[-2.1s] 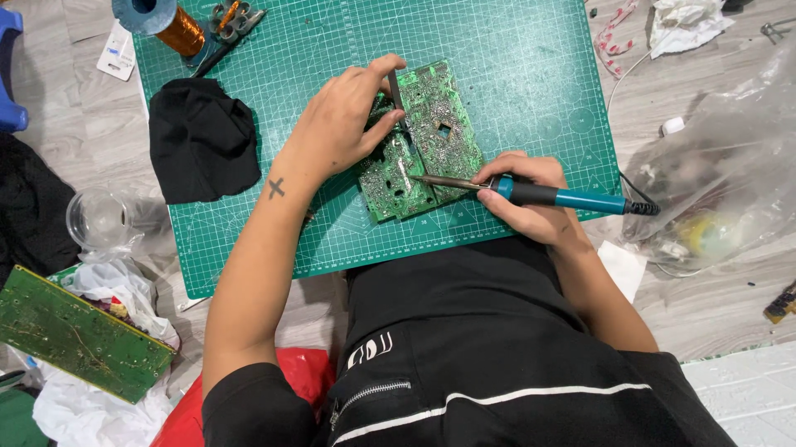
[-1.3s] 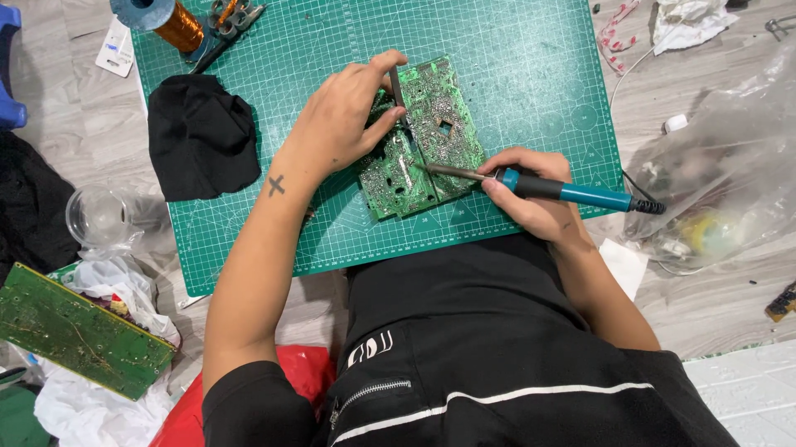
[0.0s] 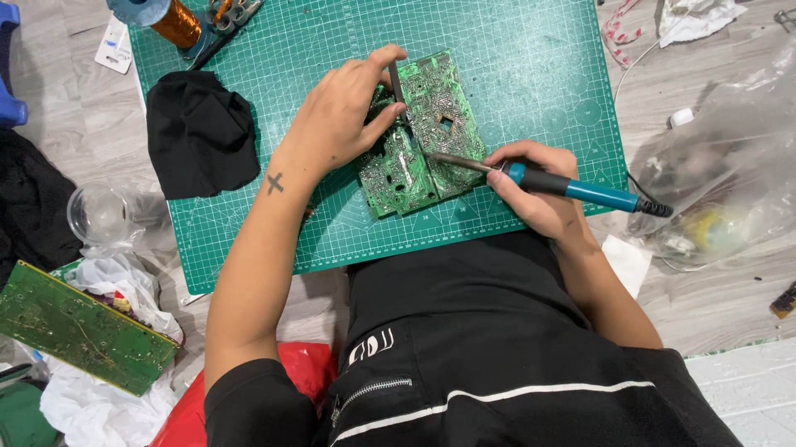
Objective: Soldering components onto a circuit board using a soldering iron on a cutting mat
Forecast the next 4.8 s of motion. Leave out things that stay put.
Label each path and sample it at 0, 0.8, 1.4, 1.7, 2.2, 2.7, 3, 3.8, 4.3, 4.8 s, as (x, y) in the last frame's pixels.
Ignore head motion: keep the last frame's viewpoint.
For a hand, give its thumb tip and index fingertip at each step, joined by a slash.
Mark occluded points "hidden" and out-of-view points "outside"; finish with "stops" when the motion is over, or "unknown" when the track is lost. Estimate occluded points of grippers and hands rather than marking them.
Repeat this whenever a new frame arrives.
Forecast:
right hand: (490, 172)/(488, 164) (487, 188)/(485, 180) (487, 187)/(486, 179) (488, 189)/(486, 178) (487, 188)/(489, 179) (486, 191)/(488, 181) (487, 190)/(489, 186) (487, 194)/(488, 185) (496, 179)/(495, 166) (493, 178)/(495, 169)

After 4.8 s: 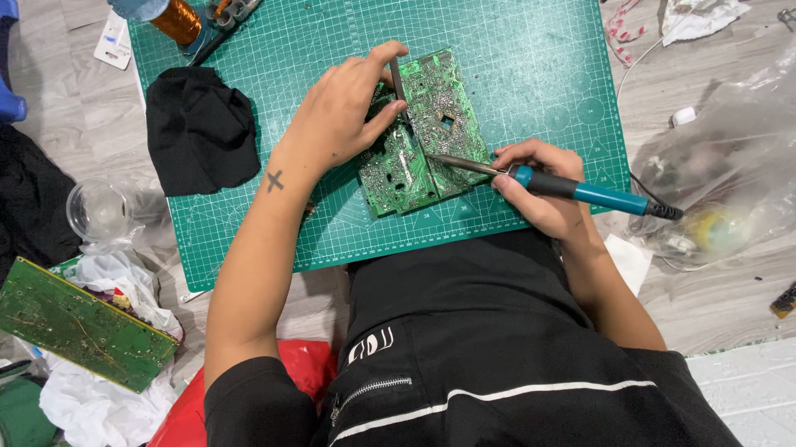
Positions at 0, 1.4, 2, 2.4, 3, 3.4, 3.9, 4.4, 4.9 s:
teal and black soldering iron: (547, 184) (545, 188) (543, 184) (535, 196) (542, 187) (540, 189) (541, 196) (538, 196) (540, 188)
right hand: (495, 176)/(498, 167) (492, 185)/(492, 175) (492, 180)/(491, 166) (482, 195)/(484, 182) (493, 184)/(491, 167) (492, 189)/(487, 170) (493, 197)/(488, 181) (490, 195)/(483, 181) (491, 186)/(486, 171)

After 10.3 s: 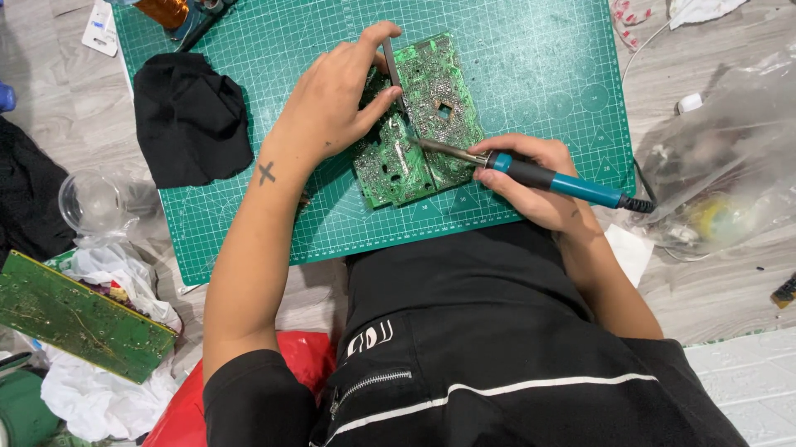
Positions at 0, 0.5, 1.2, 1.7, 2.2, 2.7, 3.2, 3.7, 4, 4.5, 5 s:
teal and black soldering iron: (526, 174) (524, 171) (526, 169) (522, 174) (539, 174) (550, 191) (545, 196) (545, 200) (544, 201) (543, 187) (550, 180)
left hand: (397, 90)/(397, 39) (398, 90)/(398, 39) (397, 91)/(397, 38) (398, 93)/(398, 37) (398, 92)/(397, 38) (397, 92)/(394, 37) (396, 92)/(396, 38) (396, 92)/(396, 40) (395, 91)/(396, 38) (399, 94)/(400, 39) (403, 103)/(408, 70)
right hand: (476, 173)/(472, 154) (474, 172)/(470, 153) (478, 168)/(474, 150) (476, 176)/(467, 155) (491, 168)/(482, 153) (499, 191)/(491, 179) (493, 198)/(486, 184) (496, 204)/(490, 190) (495, 204)/(487, 190) (498, 185)/(492, 169) (503, 174)/(496, 158)

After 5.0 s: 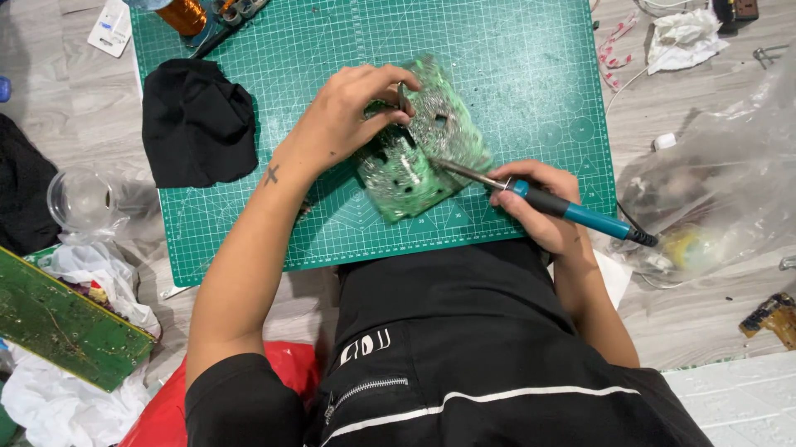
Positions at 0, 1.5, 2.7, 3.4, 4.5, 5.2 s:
left hand: (409, 121)/(417, 91) (405, 122)/(417, 114) (409, 124)/(409, 121) (403, 119)/(398, 114) stops
right hand: (498, 192)/(492, 177) (509, 181)/(500, 168) (490, 208)/(474, 199) (503, 188)/(489, 177) (506, 182)/(492, 176) (503, 187)/(489, 183)

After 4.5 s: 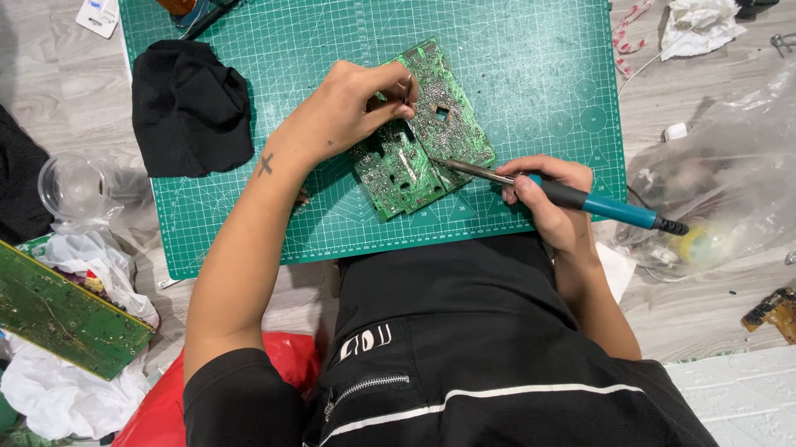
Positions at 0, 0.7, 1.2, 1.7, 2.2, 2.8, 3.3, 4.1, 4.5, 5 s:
right hand: (515, 175)/(500, 169) (511, 180)/(496, 175) (514, 183)/(496, 180) (517, 181)/(500, 180) (515, 180)/(498, 177) (513, 185)/(499, 182) (519, 183)/(501, 182) (523, 188)/(504, 187) (519, 187)/(501, 187) (519, 189)/(500, 192)

